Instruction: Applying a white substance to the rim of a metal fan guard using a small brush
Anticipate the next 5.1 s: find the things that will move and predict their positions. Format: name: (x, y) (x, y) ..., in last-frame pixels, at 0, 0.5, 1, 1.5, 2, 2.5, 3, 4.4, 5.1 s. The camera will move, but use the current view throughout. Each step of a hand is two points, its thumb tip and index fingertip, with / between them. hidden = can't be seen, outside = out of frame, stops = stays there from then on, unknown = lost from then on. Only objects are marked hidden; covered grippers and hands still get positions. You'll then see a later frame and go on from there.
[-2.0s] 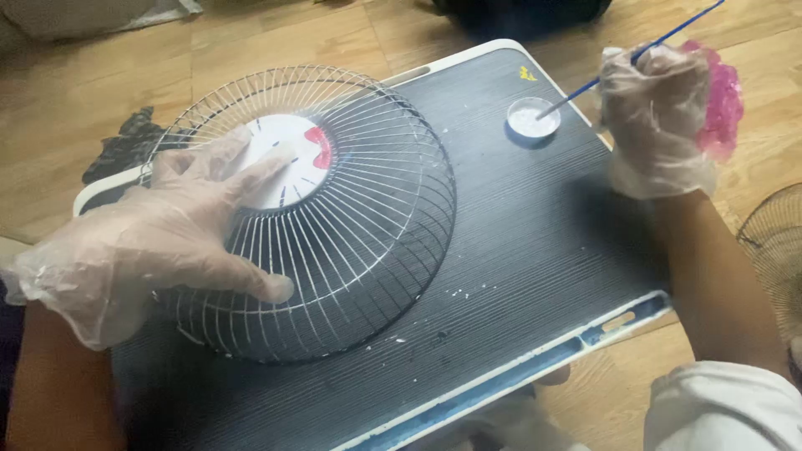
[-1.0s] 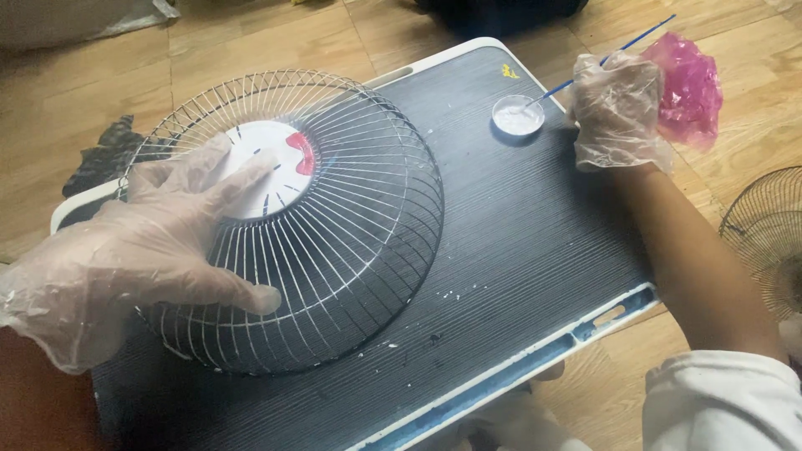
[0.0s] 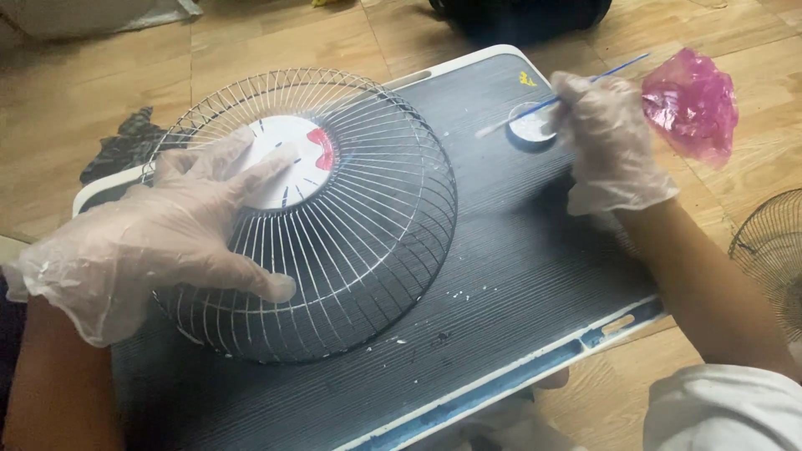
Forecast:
thin blue paintbrush: (564, 95) (533, 126) (524, 129) (522, 128) (535, 121) (538, 125) (535, 126) (537, 135) (540, 128)
right hand: (555, 82)/(558, 115) (528, 112)/(525, 142) (518, 118)/(512, 141) (514, 113)/(512, 140) (530, 106)/(529, 135) (532, 109)/(533, 139) (527, 128)/(523, 118) (531, 123)/(529, 150) (519, 125)/(510, 124)

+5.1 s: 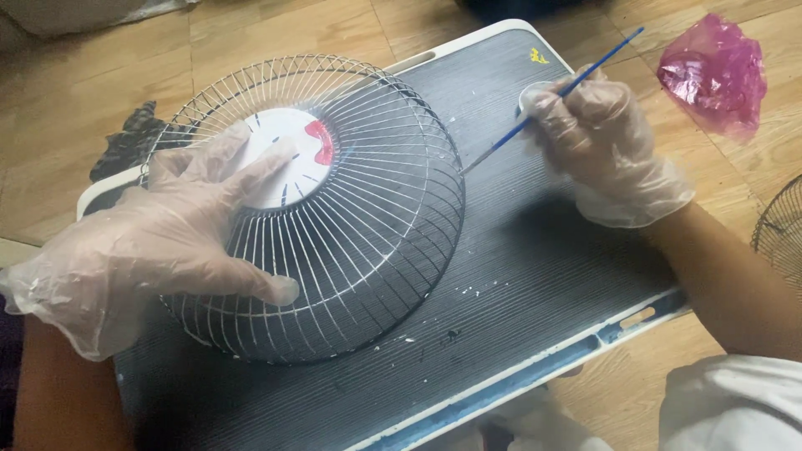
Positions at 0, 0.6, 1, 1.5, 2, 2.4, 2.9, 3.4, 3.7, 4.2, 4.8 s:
thin blue paintbrush: (553, 101) (538, 120) (550, 131) (544, 139) (534, 140) (538, 135) (569, 115) (541, 133) (539, 132) (560, 123) (568, 123)
right hand: (529, 99)/(519, 98) (508, 119)/(519, 143) (542, 94)/(510, 132) (530, 114)/(501, 130) (508, 133)/(522, 161) (514, 125)/(519, 151) (536, 113)/(551, 91) (531, 115)/(532, 125) (519, 123)/(518, 140) (538, 109)/(511, 124) (547, 107)/(533, 135)

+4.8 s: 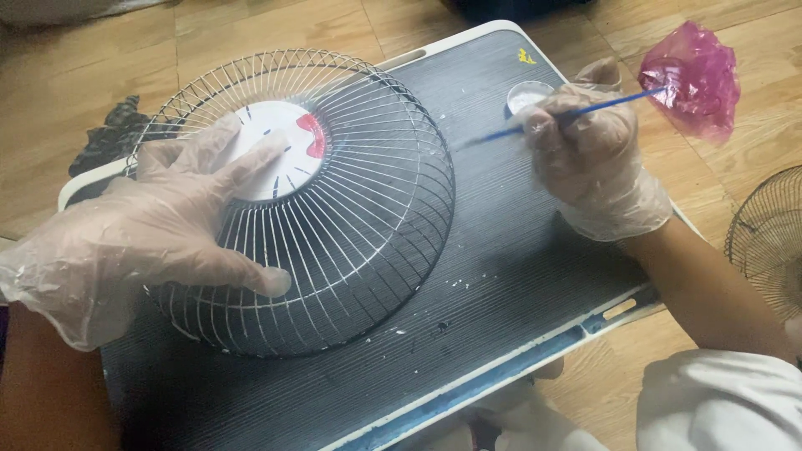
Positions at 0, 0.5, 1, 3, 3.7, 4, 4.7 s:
thin blue paintbrush: (560, 116) (545, 138) (530, 137) (533, 132) (534, 127) (535, 136) (527, 135)
right hand: (539, 102)/(527, 128) (600, 74)/(553, 128) (503, 122)/(509, 144) (509, 113)/(513, 141) (514, 114)/(509, 131) (514, 115)/(512, 147) (514, 118)/(508, 143)

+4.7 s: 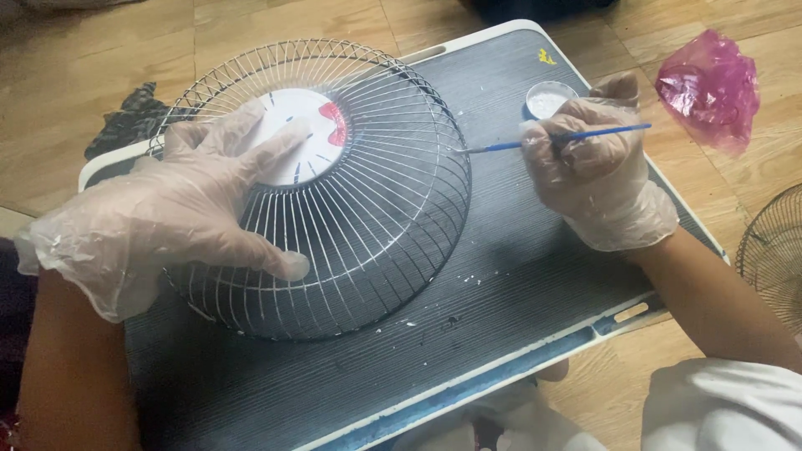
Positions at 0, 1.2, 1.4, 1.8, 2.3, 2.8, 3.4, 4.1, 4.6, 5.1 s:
thin blue paintbrush: (554, 139) (545, 145) (548, 145) (551, 146) (569, 138) (537, 166) (553, 134) (567, 105) (572, 101) (567, 115)
left hand: (291, 271)/(291, 144) (301, 266)/(300, 144) (293, 270)/(291, 139) (294, 270)/(294, 141) (294, 268)/(291, 143) (301, 267)/(304, 128) (307, 268)/(311, 131) (307, 271)/(306, 138) (302, 269)/(294, 141) (297, 270)/(297, 144)
right hand: (541, 121)/(535, 146) (575, 146)/(575, 85) (532, 128)/(531, 134) (541, 147)/(540, 130) (549, 123)/(545, 149) (512, 147)/(518, 154) (529, 114)/(529, 142) (551, 95)/(538, 132) (560, 92)/(554, 130) (552, 110)/(539, 136)

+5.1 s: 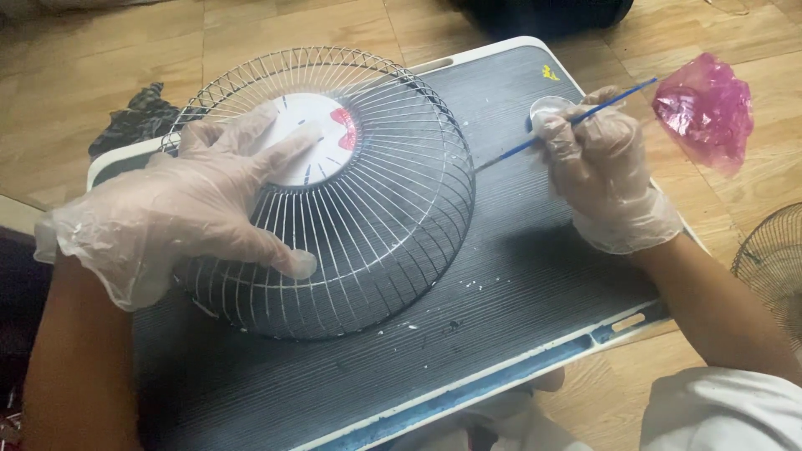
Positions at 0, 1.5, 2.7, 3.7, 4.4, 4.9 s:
thin blue paintbrush: (565, 125) (576, 152) (543, 180) (564, 161) (562, 145) (558, 153)
right hand: (551, 120)/(538, 145) (550, 137)/(545, 158) (535, 157)/(521, 162) (549, 139)/(539, 163) (532, 132)/(529, 149) (542, 141)/(528, 167)

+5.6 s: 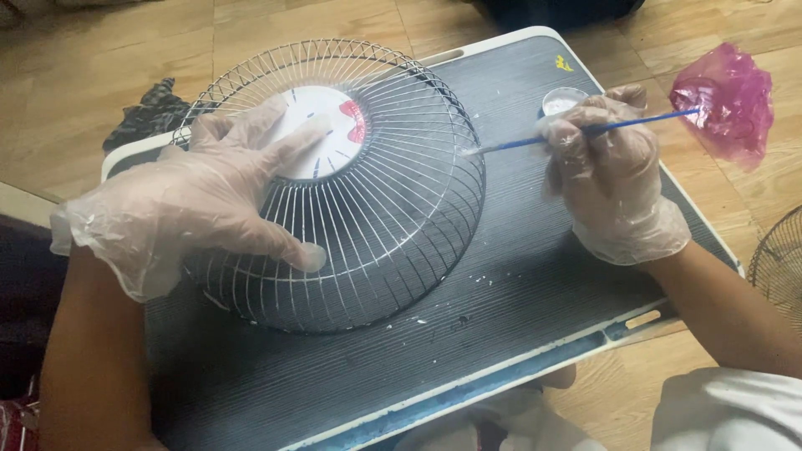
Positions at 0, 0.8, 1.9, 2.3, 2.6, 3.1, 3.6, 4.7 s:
right hand: (555, 125)/(541, 141) (556, 132)/(538, 144) (563, 131)/(543, 139) (563, 132)/(544, 140) (553, 135)/(532, 134) (552, 135)/(535, 139) (546, 147)/(540, 146) (549, 140)/(546, 146)

